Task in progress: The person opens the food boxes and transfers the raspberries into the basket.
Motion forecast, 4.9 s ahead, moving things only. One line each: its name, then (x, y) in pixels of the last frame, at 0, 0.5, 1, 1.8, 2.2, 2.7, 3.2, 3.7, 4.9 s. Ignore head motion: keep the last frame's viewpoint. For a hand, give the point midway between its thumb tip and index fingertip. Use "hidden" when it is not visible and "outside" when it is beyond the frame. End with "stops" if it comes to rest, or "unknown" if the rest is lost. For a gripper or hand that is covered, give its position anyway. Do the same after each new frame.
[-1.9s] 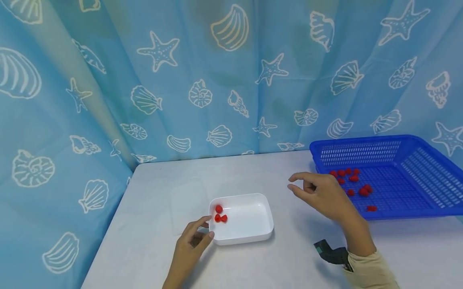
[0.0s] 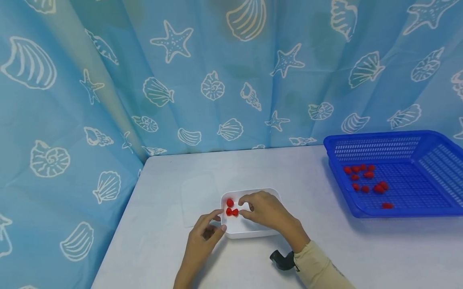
red raspberry: (235, 213) (235, 212) (239, 208) (275, 195) (318, 182) (364, 166) (378, 164) (380, 169) (368, 183)
right hand: (242, 208) (240, 210) (242, 207) (280, 197) (322, 184) (362, 168) (374, 167) (375, 174) (374, 175)

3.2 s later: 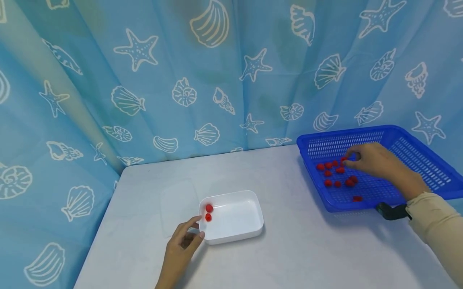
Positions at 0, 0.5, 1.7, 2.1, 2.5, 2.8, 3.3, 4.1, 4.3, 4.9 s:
red raspberry: (344, 160) (347, 164) (338, 178) stops
right hand: (342, 163) (344, 169) (343, 170) (335, 166) (297, 184) (268, 195) (235, 208) (213, 214) (212, 214) (217, 215)

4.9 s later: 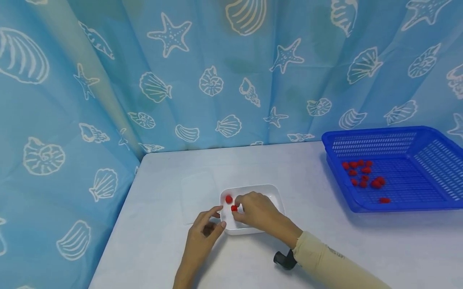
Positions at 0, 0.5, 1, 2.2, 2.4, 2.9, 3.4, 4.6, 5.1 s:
red raspberry: (234, 208) (276, 183) (328, 157) (380, 151) (379, 158) (375, 169) stops
right hand: (239, 207) (279, 186) (328, 163) (376, 156) (376, 161) (370, 165) (358, 145) (246, 198) (235, 199)

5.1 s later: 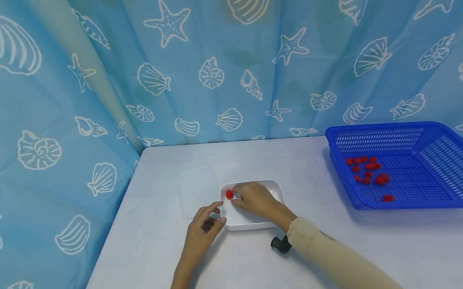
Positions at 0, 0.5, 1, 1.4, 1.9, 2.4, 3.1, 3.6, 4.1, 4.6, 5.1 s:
red raspberry: (229, 194) (228, 194) (239, 196) (259, 190) (287, 181) (307, 174) (324, 172) (335, 169) (349, 167) (362, 165) (376, 164)
right hand: (235, 195) (232, 195) (242, 196) (261, 191) (288, 182) (308, 176) (325, 176) (335, 172) (349, 169) (360, 168) (371, 166)

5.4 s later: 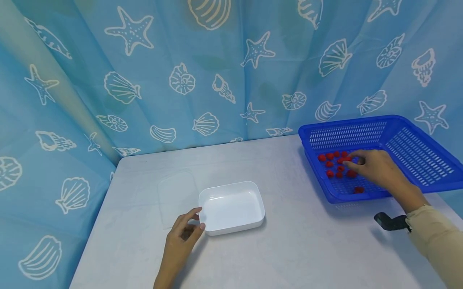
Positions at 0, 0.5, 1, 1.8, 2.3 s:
left hand: (207, 214) (207, 213) (207, 213) (191, 212) (190, 204)
right hand: (345, 160) (348, 163) (347, 164) (310, 187) (276, 177)

